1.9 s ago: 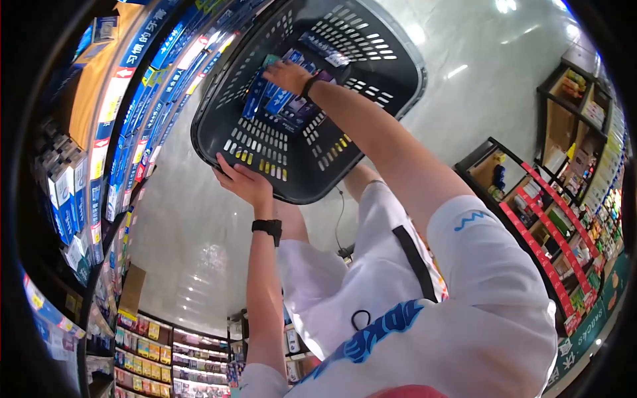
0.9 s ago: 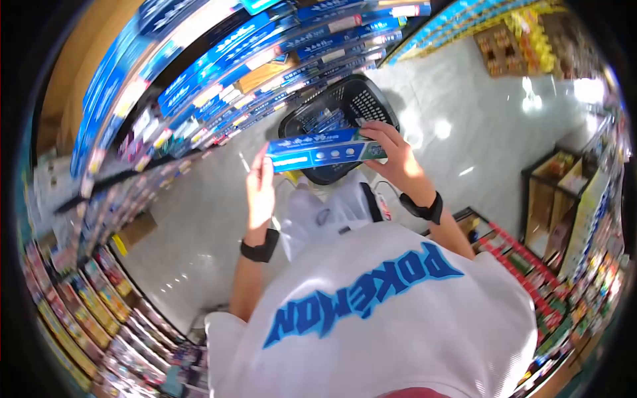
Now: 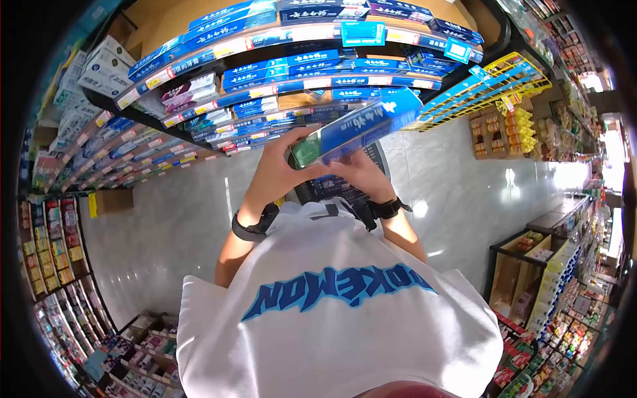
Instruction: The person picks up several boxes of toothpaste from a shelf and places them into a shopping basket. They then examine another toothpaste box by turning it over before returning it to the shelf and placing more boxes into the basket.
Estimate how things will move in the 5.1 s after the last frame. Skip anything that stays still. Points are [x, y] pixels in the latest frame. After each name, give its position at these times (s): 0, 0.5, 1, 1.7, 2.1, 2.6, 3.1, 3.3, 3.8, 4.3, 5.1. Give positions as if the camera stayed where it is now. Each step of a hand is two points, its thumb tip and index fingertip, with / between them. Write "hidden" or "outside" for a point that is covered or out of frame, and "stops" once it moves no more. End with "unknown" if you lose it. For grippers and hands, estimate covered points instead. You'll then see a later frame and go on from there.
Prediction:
blue toothpaste box with green end: [356, 127] [295, 149] [268, 155] [303, 164] [335, 164] [347, 170] [341, 179] [345, 187] [376, 188] [369, 187] [374, 190]
left hand: [326, 172]/[320, 129] [279, 145]/[284, 133] [246, 155]/[255, 152] [256, 169]/[260, 162] [290, 176]/[293, 162] [307, 180]/[310, 167] [299, 200]/[293, 179] [304, 212]/[295, 187] [348, 208]/[337, 179] [340, 203]/[327, 177] [328, 189]/[325, 175]
right hand: [328, 161]/[325, 143] [333, 145]/[324, 149] [296, 152]/[293, 156] [345, 146]/[335, 148] [381, 151]/[368, 153] [391, 160]/[379, 160] [388, 162]/[376, 162] [393, 167]/[380, 166] [426, 180]/[410, 178] [420, 176]/[403, 174] [424, 179]/[405, 176]

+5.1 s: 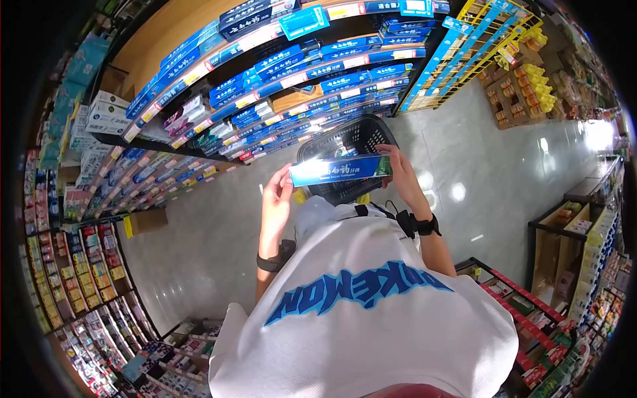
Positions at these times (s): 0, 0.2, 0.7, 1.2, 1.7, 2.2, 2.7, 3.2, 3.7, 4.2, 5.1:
blue toothpaste box with green end: [340, 170] [348, 170] [360, 165] [361, 159] [352, 155] [349, 146] [389, 135] [404, 127] [351, 172] [296, 226] [298, 241]
left hand: [290, 177]/[290, 165] [297, 176]/[297, 163] [309, 167]/[309, 153] [310, 165]/[310, 148] [301, 161]/[302, 146] [311, 139]/[311, 128] [377, 26]/[376, 17] [379, 29]/[374, 23] [309, 176]/[314, 172] [263, 242]/[260, 228] [270, 252]/[267, 242]
right hand: [395, 148]/[378, 150] [402, 152]/[385, 153] [413, 153]/[396, 156] [412, 150]/[398, 150] [404, 145]/[391, 147] [398, 146]/[391, 147] [422, 142]/[421, 142] [437, 135]/[435, 135] [402, 164]/[393, 164] [337, 203]/[334, 205] [332, 224]/[330, 222]

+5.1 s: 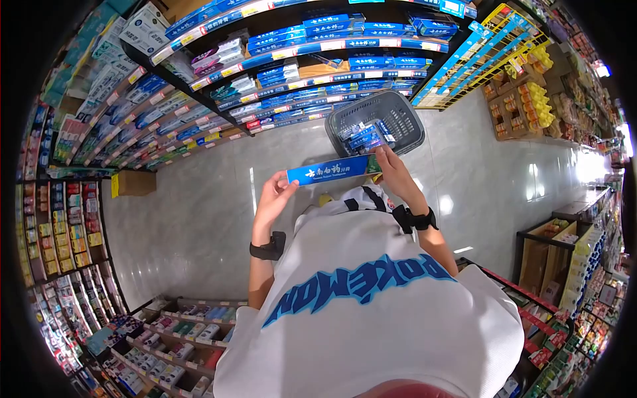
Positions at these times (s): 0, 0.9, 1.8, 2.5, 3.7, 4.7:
blue toothpaste box with green end: [333, 170] [337, 159] [330, 155] [327, 159] [338, 127] [327, 141]
left hand: [297, 183]/[293, 174] [300, 170]/[299, 163] [293, 166]/[292, 160] [284, 165]/[288, 166] [150, 394]/[167, 374] [253, 152]/[258, 149]
right hand: [378, 148]/[370, 153] [385, 143]/[375, 145] [374, 136]/[365, 142] [369, 143]/[365, 147] [385, 122]/[377, 129] [388, 124]/[373, 131]

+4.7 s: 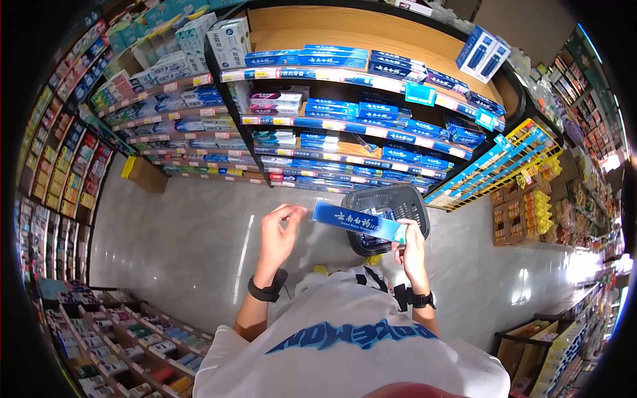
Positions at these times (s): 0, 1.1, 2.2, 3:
blue toothpaste box with green end: [359, 222] [327, 192] [358, 148] hidden
left hand: [300, 211]/[304, 210] [313, 190]/[302, 183] [348, 148]/[338, 140] [358, 216]/[345, 208]
right hand: [414, 222]/[398, 224] [343, 207]/[349, 195] [370, 154]/[376, 148] [371, 225]/[371, 229]

